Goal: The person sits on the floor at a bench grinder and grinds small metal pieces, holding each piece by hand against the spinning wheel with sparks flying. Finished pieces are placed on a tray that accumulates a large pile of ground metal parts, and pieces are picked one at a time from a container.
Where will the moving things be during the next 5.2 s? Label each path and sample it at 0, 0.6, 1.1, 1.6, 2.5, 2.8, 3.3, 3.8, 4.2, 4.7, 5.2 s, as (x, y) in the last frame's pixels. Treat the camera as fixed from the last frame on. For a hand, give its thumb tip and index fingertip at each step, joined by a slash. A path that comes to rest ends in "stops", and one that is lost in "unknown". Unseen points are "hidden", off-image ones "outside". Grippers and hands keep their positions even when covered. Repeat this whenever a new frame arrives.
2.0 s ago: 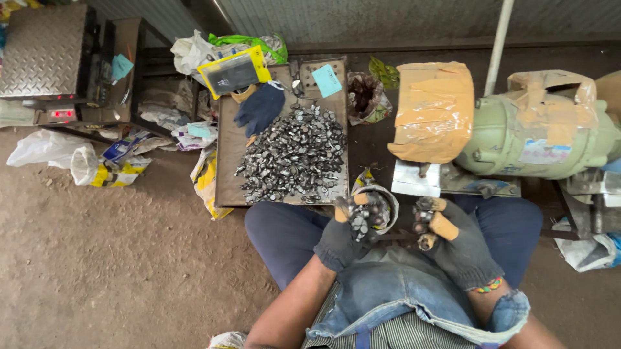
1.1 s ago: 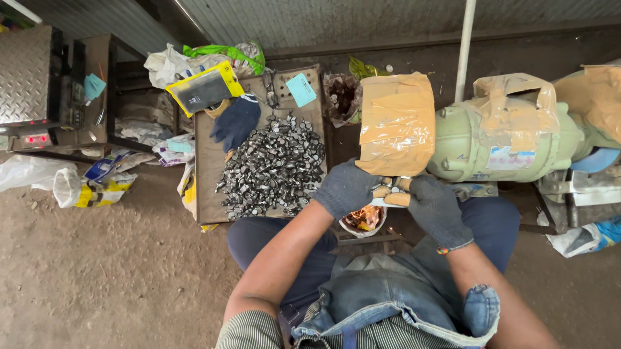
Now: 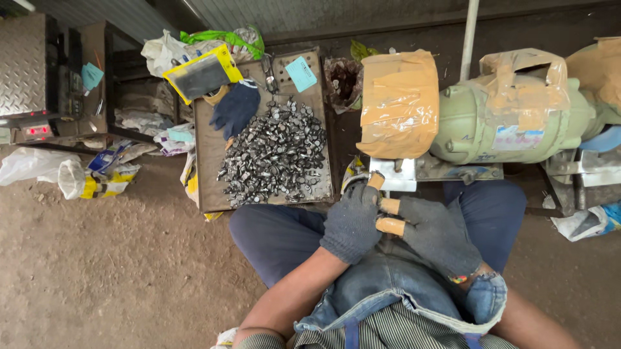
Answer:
small metal piece: hidden hidden hidden hidden hidden (400, 180) (398, 175) (392, 174) (381, 210) hidden hidden
small metal piece: hidden hidden hidden hidden hidden hidden hidden hidden hidden (388, 201) (400, 172)
left hand: (381, 214)/(374, 192) (381, 186)/(369, 176) (376, 179)/(382, 170) (378, 201)/(382, 189) (386, 203)/(391, 190) (378, 181)/(375, 170) (383, 180)/(384, 170) (370, 184)/(379, 171) (367, 208)/(372, 201) (381, 202)/(385, 185) (385, 175)/(389, 158)
right hand: (383, 227)/(381, 204) (403, 190)/(408, 176) (397, 188)/(404, 172) (394, 206)/(400, 192) (398, 206)/(381, 193) (405, 193)/(408, 181) (397, 188)/(405, 174) (395, 180)/(396, 166) (389, 220)/(389, 207) (393, 215)/(393, 199) (395, 186)/(408, 172)

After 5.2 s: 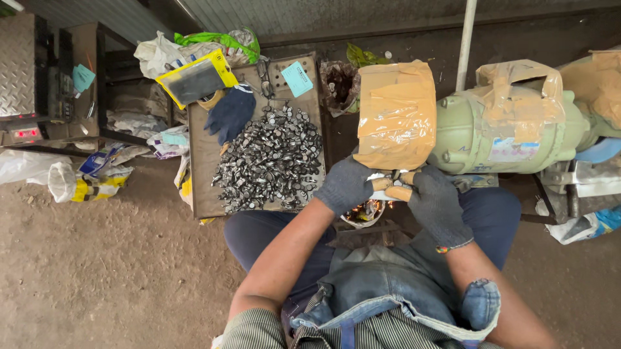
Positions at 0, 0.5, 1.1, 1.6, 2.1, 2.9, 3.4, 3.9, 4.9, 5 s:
small metal piece: hidden hidden hidden hidden (394, 188) (397, 215) hidden hidden hidden hidden
small metal piece: hidden hidden hidden hidden hidden hidden hidden hidden (392, 226) (377, 225)
left hand: (382, 182)/(385, 165) (378, 184)/(378, 169) (350, 218)/(352, 205) (378, 208)/(393, 200) (386, 193)/(377, 175) (382, 223)/(385, 209) (316, 190)/(319, 171) (379, 224)/(374, 194) (377, 231)/(381, 215) (360, 233)/(364, 215)
right hand: (391, 192)/(404, 179) (388, 190)/(397, 176) (365, 247)/(365, 219) (382, 251)/(387, 218) (398, 202)/(407, 188) (394, 225)/(403, 208) (379, 232)/(384, 217) (389, 238)/(391, 220) (396, 230)/(398, 215) (390, 240)/(385, 228)

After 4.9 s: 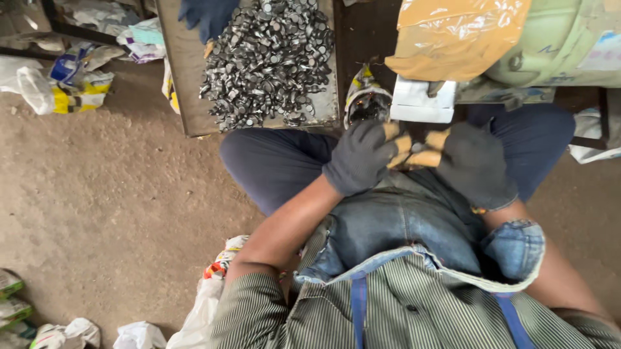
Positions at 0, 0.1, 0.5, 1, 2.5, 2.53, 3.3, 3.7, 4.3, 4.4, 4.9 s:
small metal piece: (416, 147) (396, 145) hidden hidden hidden hidden hidden hidden hidden hidden hidden
left hand: (398, 152)/(405, 133) (376, 153)/(383, 132) (313, 98)/(313, 84) (407, 112)/(401, 83) (316, 100)/(317, 94) (322, 105)/(320, 95) (418, 91)/(424, 69) (414, 94)/(410, 83) (321, 122)/(316, 104) (315, 105)/(315, 95) (422, 140)/(410, 89)
right hand: (420, 152)/(426, 133) (410, 161)/(406, 148) (397, 167)/(395, 150) (419, 130)/(432, 112) (400, 147)/(408, 131) (400, 148)/(407, 131) (424, 103)/(442, 88) (419, 103)/(436, 81) (402, 149)/(409, 135) (401, 150)/(407, 134) (415, 152)/(424, 124)

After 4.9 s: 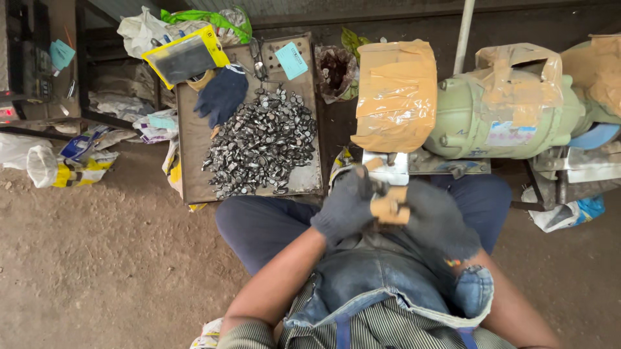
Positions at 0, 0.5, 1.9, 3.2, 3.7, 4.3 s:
left hand: (388, 206)/(375, 167) (381, 173)/(380, 160) (296, 169)/(295, 160) (379, 180)/(377, 168) (290, 171)/(289, 159) (376, 186)/(371, 170)
right hand: (383, 215)/(388, 193) (389, 179)/(395, 165) (377, 215)/(383, 203) (387, 186)/(396, 172) (376, 216)/(382, 203) (390, 195)/(396, 179)

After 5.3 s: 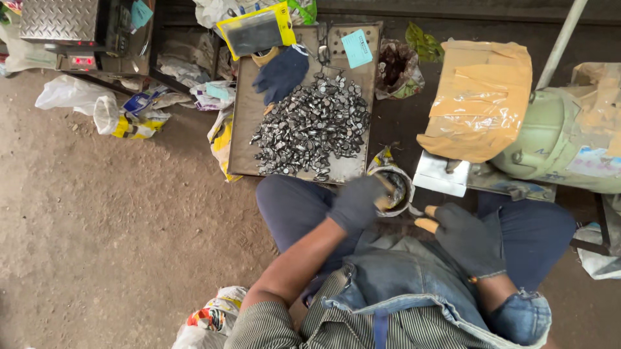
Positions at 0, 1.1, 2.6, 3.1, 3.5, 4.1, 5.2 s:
small metal piece: hidden hidden hidden (447, 178) (448, 174) (416, 210) hidden
left hand: (390, 199)/(390, 187) (433, 183)/(429, 163) (363, 184)/(375, 176) (434, 180)/(427, 165) (434, 177)/(435, 165) (392, 204)/(398, 193) (434, 174)/(433, 160)
right hand: (425, 229)/(428, 212) (446, 192)/(457, 175) (420, 219)/(427, 198) (444, 191)/(460, 184) (446, 184)/(449, 165) (433, 231)/(427, 217) (444, 181)/(457, 171)

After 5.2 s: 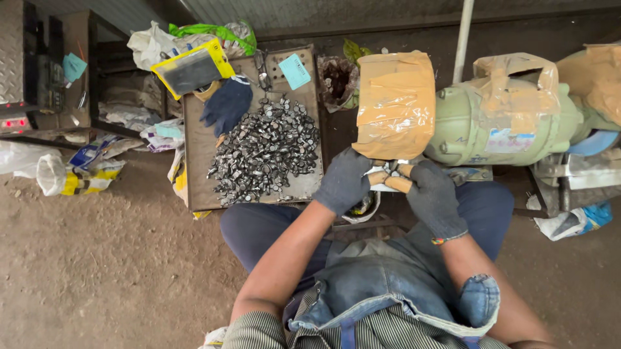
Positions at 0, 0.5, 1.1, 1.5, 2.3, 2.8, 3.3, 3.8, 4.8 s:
small metal piece: hidden hidden hidden hidden hidden hidden (377, 204) (394, 174) hidden
left hand: (381, 177)/(378, 164) (383, 184)/(381, 172) (306, 194)/(311, 188) (379, 197)/(387, 179) (380, 194)/(377, 185) (295, 163)/(298, 147) (369, 201)/(370, 193) (385, 177)/(384, 167) (302, 192)/(304, 188)
right hand: (391, 182)/(401, 170) (391, 185)/(403, 171) (377, 225)/(382, 211) (392, 201)/(396, 183) (391, 196)/(400, 182) (384, 222)/(386, 210) (380, 230)/(378, 216) (391, 184)/(399, 171) (383, 226)/(389, 212)

